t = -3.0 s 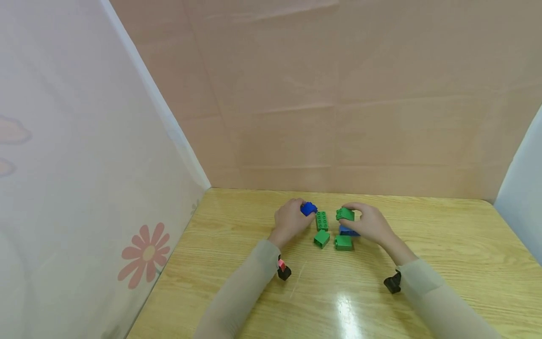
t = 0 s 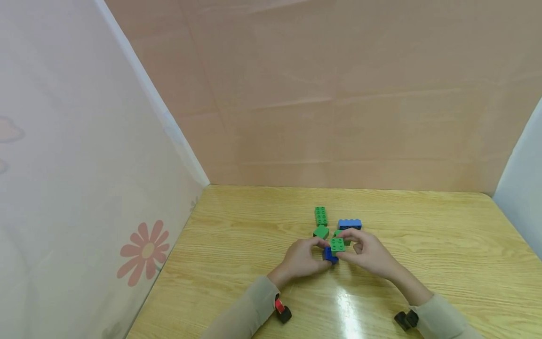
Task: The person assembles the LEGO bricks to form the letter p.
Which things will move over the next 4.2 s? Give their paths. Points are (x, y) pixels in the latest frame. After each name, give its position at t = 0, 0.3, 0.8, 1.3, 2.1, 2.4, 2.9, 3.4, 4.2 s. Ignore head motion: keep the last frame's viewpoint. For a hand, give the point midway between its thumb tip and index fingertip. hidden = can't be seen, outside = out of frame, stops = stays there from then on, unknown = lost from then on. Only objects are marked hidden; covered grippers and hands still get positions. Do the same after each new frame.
right hand: (342, 250) (340, 252) (338, 252) (337, 252) (337, 253) (337, 253) (337, 254) (339, 251) (356, 223)

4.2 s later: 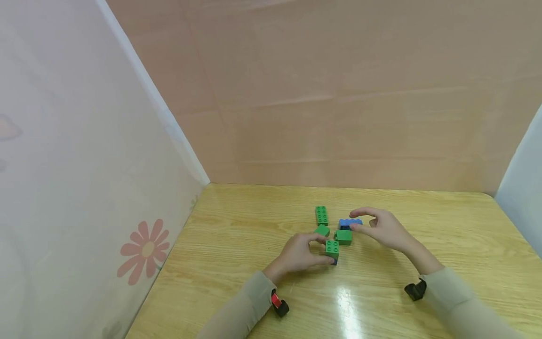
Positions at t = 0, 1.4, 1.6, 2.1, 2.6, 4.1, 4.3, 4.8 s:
long light blue brick: (350, 224) (350, 224) (350, 224) (351, 223) (354, 217) (346, 229) (343, 233) (340, 242)
right hand: (357, 223) (360, 224) (360, 225) (360, 223) (364, 219) (358, 235) (355, 241) (352, 251)

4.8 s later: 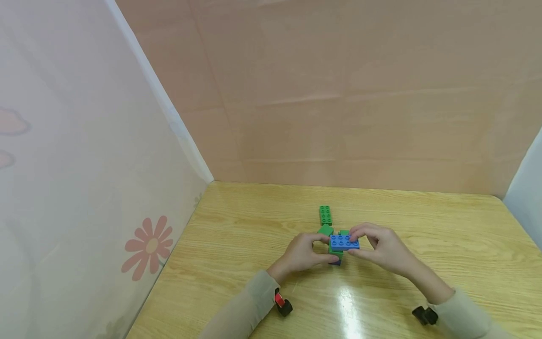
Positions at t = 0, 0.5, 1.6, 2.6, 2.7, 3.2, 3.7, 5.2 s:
right hand: (357, 252) (356, 253) (353, 255) (353, 254) (353, 253) (351, 250) (350, 251) (361, 231)

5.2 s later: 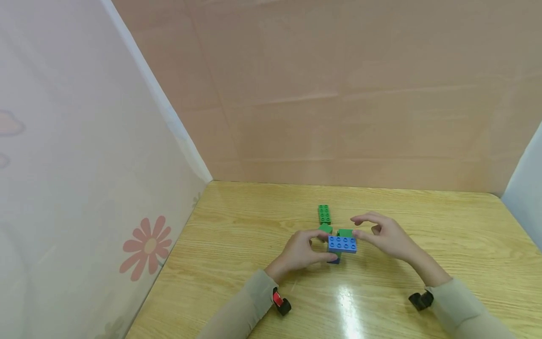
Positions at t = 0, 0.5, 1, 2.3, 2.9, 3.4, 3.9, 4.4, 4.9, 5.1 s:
small green square brick: (345, 233) (345, 233) (345, 233) (348, 228) (349, 227) (349, 224) (348, 220) (344, 223) (338, 230) (337, 232)
right hand: (359, 230) (355, 227) (350, 232) (349, 232) (350, 230) (351, 228) (354, 224) (350, 226) (345, 234) (345, 237)

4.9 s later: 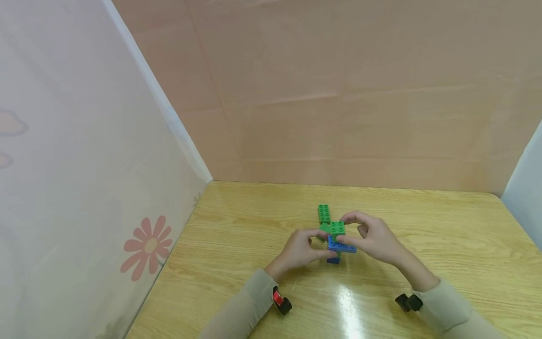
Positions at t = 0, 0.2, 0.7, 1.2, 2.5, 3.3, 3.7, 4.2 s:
right hand: (345, 234) (344, 237) (345, 240) (344, 242) (345, 243) (350, 235) (353, 218) (340, 221)

